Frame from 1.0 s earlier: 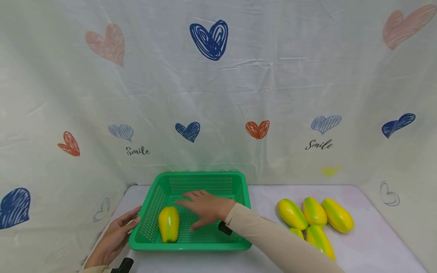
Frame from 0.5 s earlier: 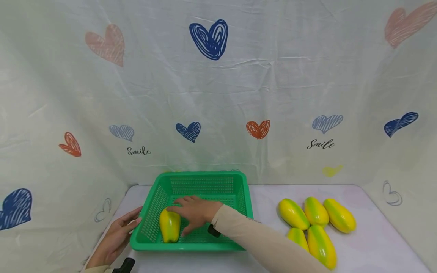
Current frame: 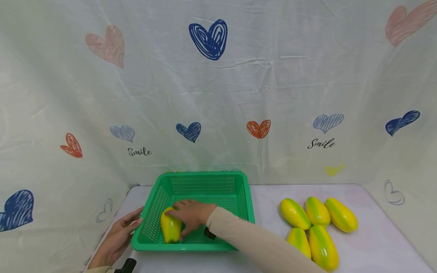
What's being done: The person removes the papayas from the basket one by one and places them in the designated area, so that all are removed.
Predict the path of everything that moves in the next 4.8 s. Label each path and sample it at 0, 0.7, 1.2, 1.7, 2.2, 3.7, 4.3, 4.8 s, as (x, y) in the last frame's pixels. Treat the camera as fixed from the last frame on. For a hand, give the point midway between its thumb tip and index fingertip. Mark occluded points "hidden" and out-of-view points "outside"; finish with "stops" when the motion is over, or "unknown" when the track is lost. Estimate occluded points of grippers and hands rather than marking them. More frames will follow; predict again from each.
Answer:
yellow-green papaya: (171, 224) (173, 226) (173, 226) (181, 224) (195, 215) (252, 218) (289, 228) (317, 231)
right hand: (169, 230) (169, 230) (168, 231) (175, 228) (188, 219) (249, 226) (284, 234) (313, 237)

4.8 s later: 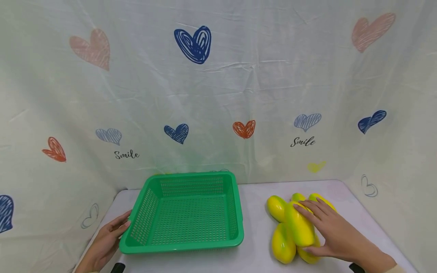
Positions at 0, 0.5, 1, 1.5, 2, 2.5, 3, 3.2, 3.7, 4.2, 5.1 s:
yellow-green papaya: (300, 224) (321, 226) (332, 233) (333, 236) (333, 237) (331, 237) (328, 237) stops
right hand: (296, 230) (318, 233) (329, 241) (330, 245) (331, 246) (328, 246) (324, 246) (324, 245) (324, 245) (324, 245) (325, 241)

